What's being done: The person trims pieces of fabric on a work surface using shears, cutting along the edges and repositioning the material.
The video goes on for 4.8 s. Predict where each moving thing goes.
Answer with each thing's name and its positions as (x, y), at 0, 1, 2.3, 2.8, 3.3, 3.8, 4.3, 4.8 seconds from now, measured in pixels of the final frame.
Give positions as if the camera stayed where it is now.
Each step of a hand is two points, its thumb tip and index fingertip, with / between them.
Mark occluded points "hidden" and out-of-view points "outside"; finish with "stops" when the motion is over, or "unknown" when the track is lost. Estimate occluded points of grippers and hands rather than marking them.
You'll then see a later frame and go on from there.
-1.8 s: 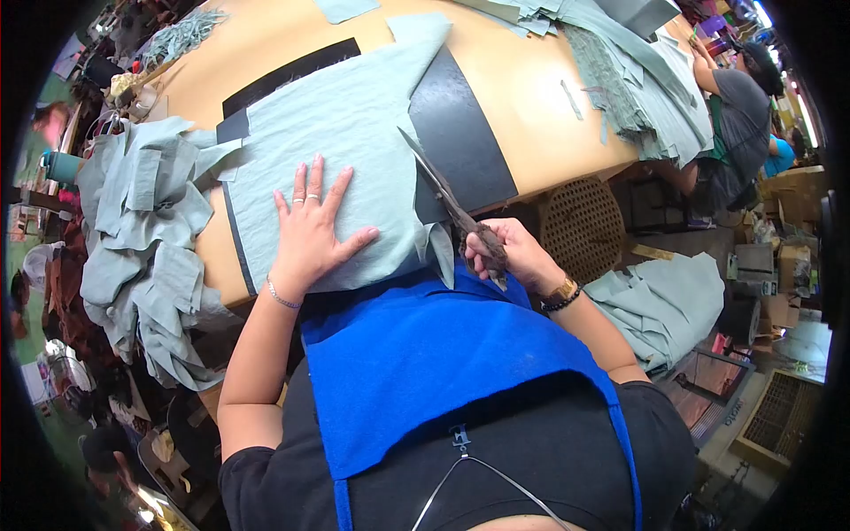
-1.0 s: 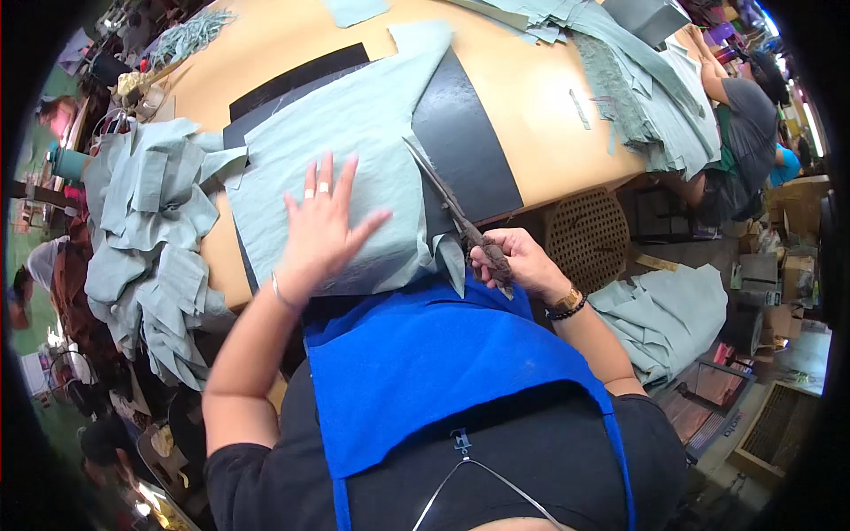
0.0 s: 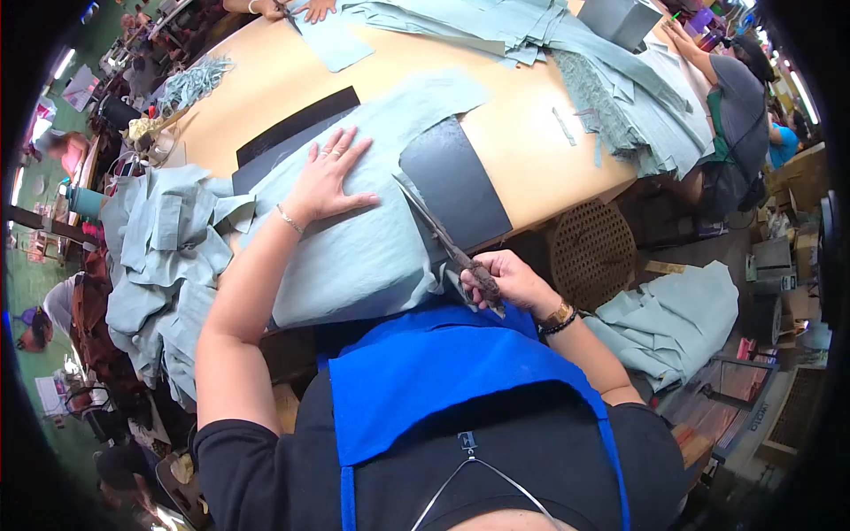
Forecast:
pale green fabric piece: (361, 223) hidden (372, 231) (372, 228) (382, 234) (391, 238) (398, 242) (412, 248)
right hand: (462, 277)/(466, 286) (456, 273)/(460, 285) (452, 265)/(455, 277) (455, 265)/(460, 280) (456, 263)/(458, 277) stops

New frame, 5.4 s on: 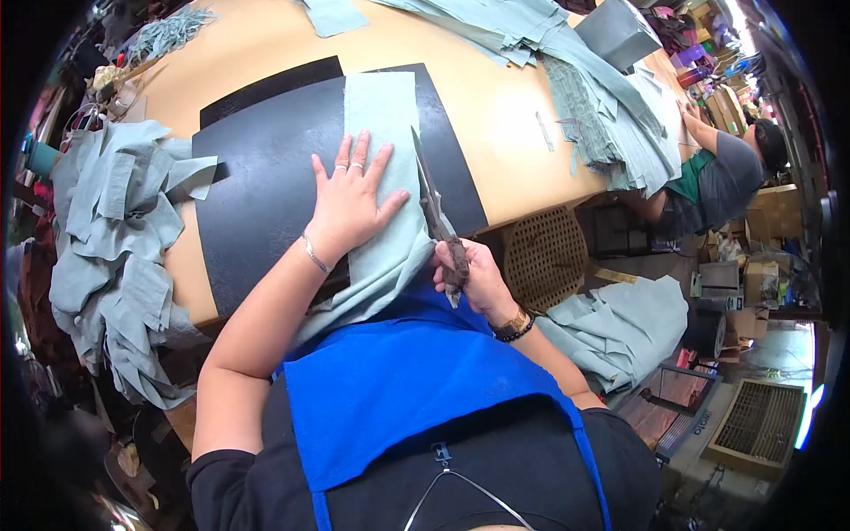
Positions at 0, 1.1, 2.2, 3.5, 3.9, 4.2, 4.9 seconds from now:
pale green fabric piece: (390, 232) hidden (395, 198) (397, 195) (382, 193) (384, 195) (389, 191)
large shears with wrapped handles: (441, 228) (445, 225) (445, 223) (449, 220) (492, 225) (488, 210) (488, 195)
right hand: (438, 245)/(434, 260) (441, 246)/(433, 253) (446, 239)/(437, 256) (447, 234)/(439, 247) (517, 239)/(511, 265) (523, 229)/(524, 246) (522, 217)/(524, 224)

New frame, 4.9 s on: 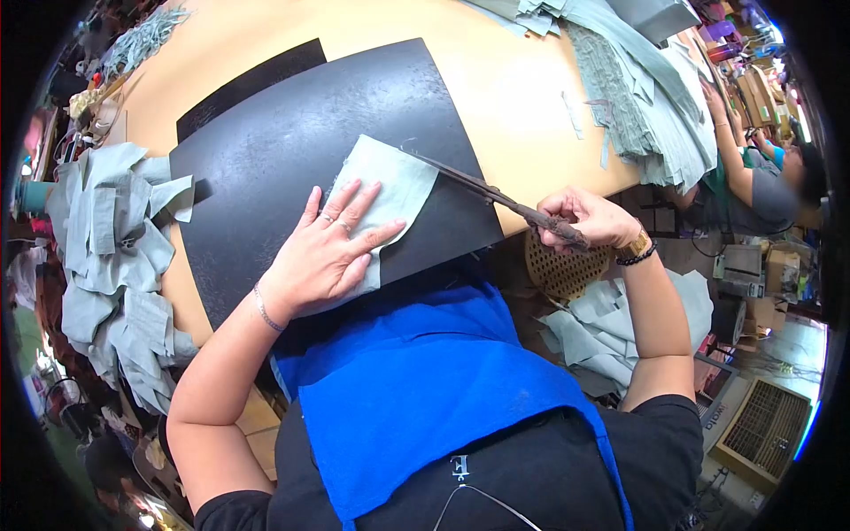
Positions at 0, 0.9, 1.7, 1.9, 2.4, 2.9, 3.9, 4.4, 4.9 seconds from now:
pale green fabric piece: (382, 206) (384, 206) (384, 207) (383, 204) (379, 208) (361, 211) (552, 256) (258, 90) (303, 79)
large shears with wrapped handles: (505, 200) (502, 193) (476, 178) (474, 173) (469, 166) (542, 121) (619, 136) stops
left hand: (360, 257)/(399, 224) (364, 258)/(397, 222) (367, 262)/(396, 222) (368, 261)/(395, 222) (371, 266)/(396, 223) (353, 226)/(314, 180) (264, 339)/(268, 321) outside (209, 136)/(199, 105)
right hand: (544, 237)/(546, 241) (542, 229)/(546, 232) (510, 210)/(516, 213) (512, 207)/(516, 209) (494, 189)/(503, 198) (555, 159)/(567, 141) unknown

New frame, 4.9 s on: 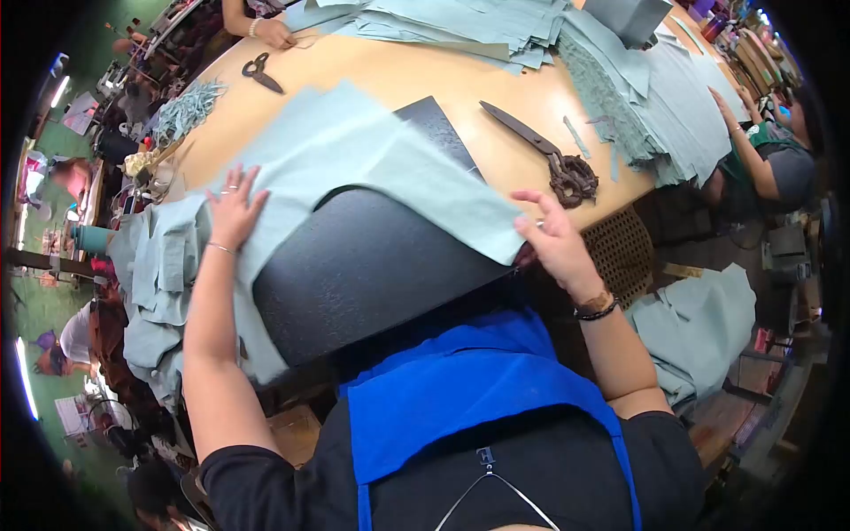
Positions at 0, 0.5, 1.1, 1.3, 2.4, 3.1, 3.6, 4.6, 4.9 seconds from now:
pale green fabric piece: (339, 146) (316, 156) (341, 168) (347, 167) (344, 171) (337, 168) (308, 170) (313, 182) (316, 186)
large shears with wrapped handles: (549, 150) (541, 154) (547, 299) (543, 331) (532, 320) (514, 304) (500, 307) (494, 304) (486, 303)
left hand: (266, 196)/(254, 169) (345, 206)/(332, 161) (438, 267)/(458, 247) (446, 286)/(458, 255) (454, 322)/(459, 263) (459, 336)/(467, 273) (434, 262)/(404, 204) unknown
right hand: (515, 221)/(510, 200) (574, 188)/(578, 171) (581, 338)/(586, 335) (577, 367)/(575, 361) (560, 353)/(567, 349) (544, 338)/(548, 331) (541, 331)/(548, 332) (531, 320)/(536, 324) (522, 308)/(527, 313)

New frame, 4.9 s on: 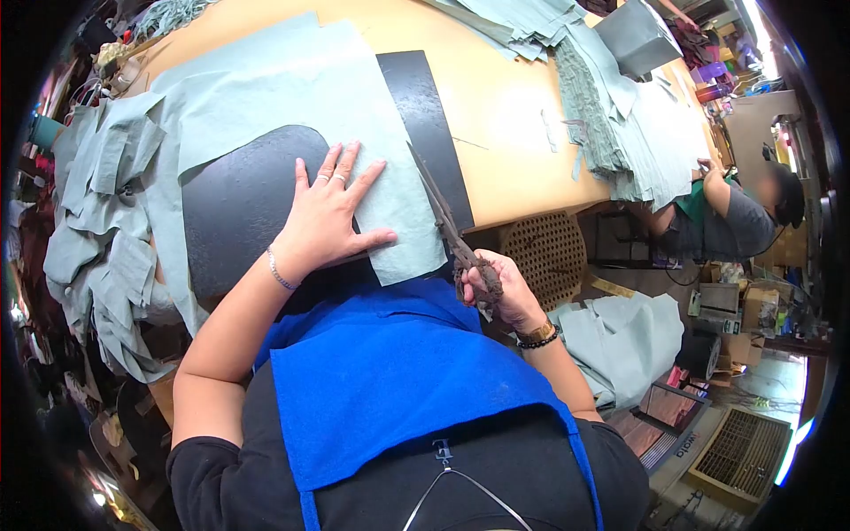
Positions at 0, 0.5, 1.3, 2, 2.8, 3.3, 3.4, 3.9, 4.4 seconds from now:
pale green fabric piece: (286, 96) (288, 95) (287, 104) hidden hidden hidden hidden hidden (290, 132)
large shears with wrapped handles: (452, 236) (442, 224) (444, 232) (443, 233) (439, 227) stops
left hand: (392, 237)/(378, 163) (388, 205)/(366, 129) (392, 222)/(372, 142) unknown
right hand: (466, 271)/(469, 278) (456, 263)/(458, 274) (455, 267)/(457, 275) (454, 267)/(452, 275) (445, 259)/(443, 267) (443, 261)/(440, 269) (442, 255)/(440, 264) stops

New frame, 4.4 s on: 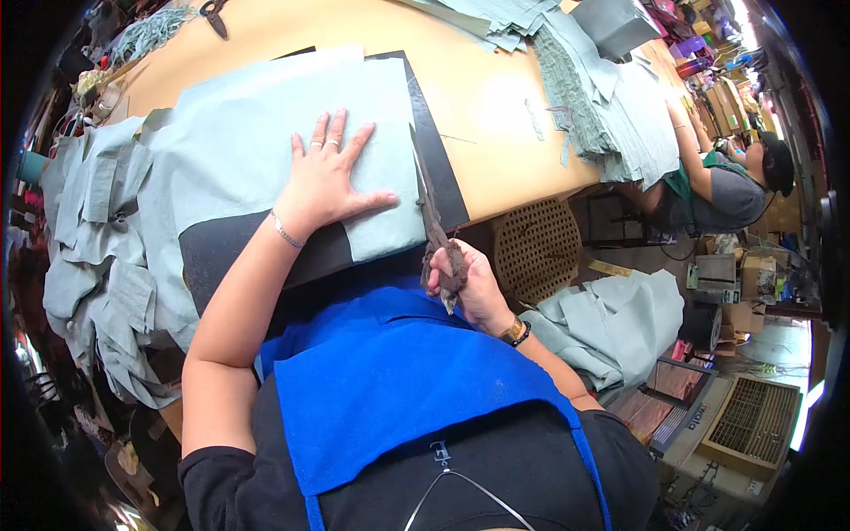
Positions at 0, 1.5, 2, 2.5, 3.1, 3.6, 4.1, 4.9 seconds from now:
pale green fabric piece: (279, 143) (286, 154) (286, 161) (284, 171) (281, 183) (214, 172) (123, 230) (123, 230)
large shears with wrapped handles: (433, 226) (428, 213) (431, 210) (431, 212) (436, 215) (460, 203) (517, 111) (527, 92)
left hand: (389, 201)/(368, 123) (397, 235)/(380, 158) (396, 246)/(379, 171) unknown
right hand: (438, 250)/(433, 261) (436, 240)/(427, 249) (441, 234)/(433, 246) (439, 238)/(430, 244) (443, 238)/(436, 245) (464, 234)/(454, 244) (530, 146)/(536, 146) (431, 284)/(426, 254)

